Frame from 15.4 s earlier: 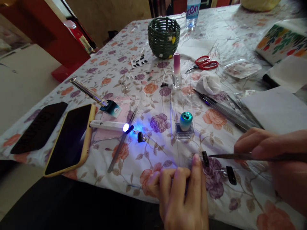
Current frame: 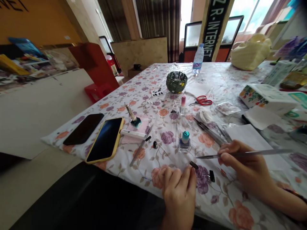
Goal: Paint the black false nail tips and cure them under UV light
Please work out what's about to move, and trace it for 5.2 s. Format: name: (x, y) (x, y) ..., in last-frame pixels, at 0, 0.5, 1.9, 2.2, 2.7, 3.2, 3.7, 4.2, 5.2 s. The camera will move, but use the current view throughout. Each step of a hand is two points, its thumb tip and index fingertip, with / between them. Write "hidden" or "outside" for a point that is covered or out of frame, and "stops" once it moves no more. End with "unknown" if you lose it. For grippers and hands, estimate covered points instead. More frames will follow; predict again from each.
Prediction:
thin silver nail art brush: (244, 154) (235, 152) (239, 148) (246, 144) (254, 121) (230, 111) hidden hidden hidden
left hand: (189, 171)/(192, 169) (191, 172)/(193, 171) (190, 170)/(191, 167) (191, 171)/(192, 169) (192, 173)/(194, 172) (192, 173)/(193, 169) (186, 183)/(186, 174) (125, 144)/(136, 133) (123, 140)/(135, 135)
right hand: (220, 155)/(226, 160) (217, 152)/(224, 162) (227, 147)/(227, 150) (239, 140)/(233, 147) (247, 132)/(234, 124) (226, 105)/(220, 116) (224, 133)/(214, 135) (230, 133)/(218, 126) (239, 150)/(225, 139)

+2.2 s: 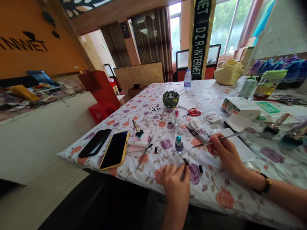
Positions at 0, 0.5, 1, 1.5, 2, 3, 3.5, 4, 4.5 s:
thin silver nail art brush: (218, 140) (217, 123) (210, 119) hidden hidden hidden hidden hidden hidden
white UV pen lamp: (138, 144) (138, 144) (138, 144) (138, 144) (143, 145) (137, 144) (147, 147) (205, 148) (218, 144)
left hand: (186, 167)/(186, 166) (186, 168)/(188, 167) (186, 168)/(187, 165) (182, 176)/(181, 168) (133, 150)/(141, 141) (132, 147)/(141, 142) (144, 152)/(140, 143) (193, 165)/(208, 157) (184, 185)/(192, 181)
right hand: (213, 137)/(211, 143) (214, 130)/(208, 126) (205, 115)/(204, 123) (208, 135)/(203, 138) (212, 135)/(203, 131) (214, 144)/(204, 138) (202, 152)/(193, 158) (205, 151)/(196, 150) (209, 153)/(206, 147)

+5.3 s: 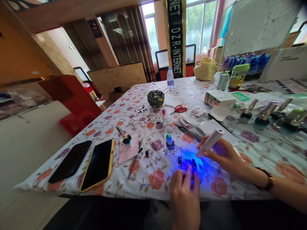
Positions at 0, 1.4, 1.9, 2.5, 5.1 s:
black false nail tip on stand: (147, 154) (147, 154) (147, 154) (147, 154) (154, 154)
left hand: (193, 175)/(192, 165) (193, 173)/(196, 166) (192, 172)/(196, 171) (192, 173)/(194, 168) (150, 157)/(154, 155)

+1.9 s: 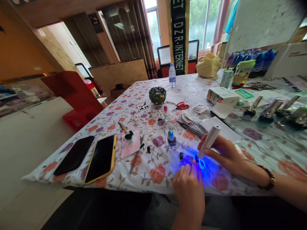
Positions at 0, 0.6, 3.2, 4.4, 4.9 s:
black false nail tip on stand: (149, 149) (149, 149) (155, 150) stops
left hand: (193, 168)/(197, 167) (192, 169)/(195, 164) (151, 152)/(156, 151) (151, 153)/(153, 151) (155, 153)/(157, 151)

